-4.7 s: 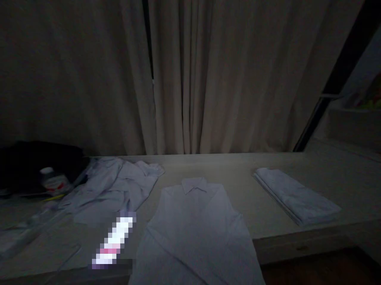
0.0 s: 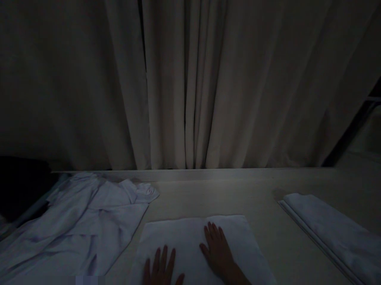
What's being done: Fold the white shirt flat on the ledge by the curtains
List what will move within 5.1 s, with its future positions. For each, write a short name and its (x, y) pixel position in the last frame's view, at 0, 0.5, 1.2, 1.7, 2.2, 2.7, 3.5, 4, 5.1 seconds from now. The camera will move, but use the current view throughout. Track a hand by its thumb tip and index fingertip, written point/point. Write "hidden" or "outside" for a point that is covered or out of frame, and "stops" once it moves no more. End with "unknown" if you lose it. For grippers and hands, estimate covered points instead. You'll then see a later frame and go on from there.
left hand: (180, 272)/(175, 251) (178, 274)/(175, 251) outside outside outside outside outside stops
right hand: (201, 244)/(205, 226) (202, 248)/(206, 228) outside/(237, 261) outside/(239, 262) unknown

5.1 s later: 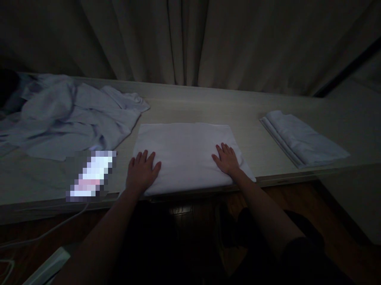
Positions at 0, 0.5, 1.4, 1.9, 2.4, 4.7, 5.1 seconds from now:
right hand: (213, 156)/(218, 146) (214, 156)/(218, 146) (218, 155)/(221, 144) (263, 206)/(262, 196) (268, 200)/(264, 196) (260, 200)/(256, 195) (253, 193)/(249, 180)

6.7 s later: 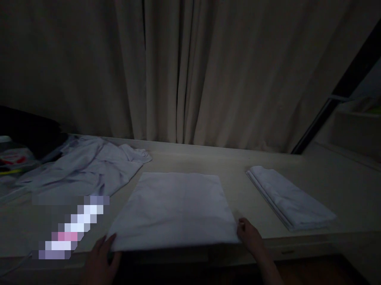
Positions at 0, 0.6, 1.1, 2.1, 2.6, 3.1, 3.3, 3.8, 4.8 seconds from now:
white collared shirt: (179, 210) (179, 209) (178, 210) (177, 211) (174, 206) (170, 202) (171, 204) (172, 201) (179, 224)
left hand: (116, 247)/(113, 236) (114, 248)/(113, 238) (116, 247)/(114, 238) (118, 255)/(127, 235) unknown
right hand: (240, 227)/(238, 221) (233, 215)/(233, 220) (234, 216)/(233, 221) (220, 232)/(221, 218) unknown

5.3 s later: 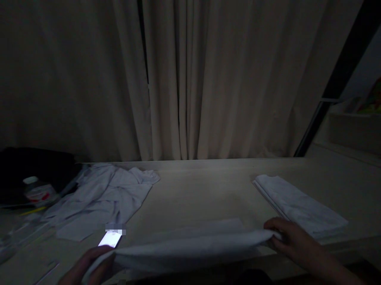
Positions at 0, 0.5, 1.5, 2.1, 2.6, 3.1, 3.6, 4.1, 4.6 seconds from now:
white collared shirt: (193, 247) (191, 214) (194, 229) (194, 232) (193, 230) stops
right hand: (271, 238)/(264, 234) (230, 178)/(227, 173) (237, 227)/(237, 226) (222, 277)/(214, 265) (216, 262)/(213, 265) (213, 253)/(211, 250) (220, 263)/(216, 263) (224, 260)/(219, 258) (223, 265)/(218, 258)

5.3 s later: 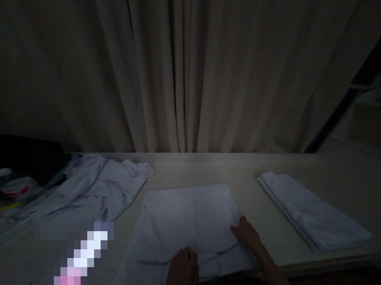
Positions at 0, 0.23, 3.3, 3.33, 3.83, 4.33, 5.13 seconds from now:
white collared shirt: (188, 231) (188, 231) (160, 213) (159, 213) (156, 215) (162, 212) (165, 215)
left hand: (192, 265)/(196, 260) (194, 259)/(196, 250) unknown
right hand: (234, 227)/(239, 222) (236, 230)/(235, 222) (154, 190)/(162, 191) (154, 190)/(162, 191) (151, 188)/(154, 190) (177, 179)/(178, 190) (185, 183)/(186, 191)

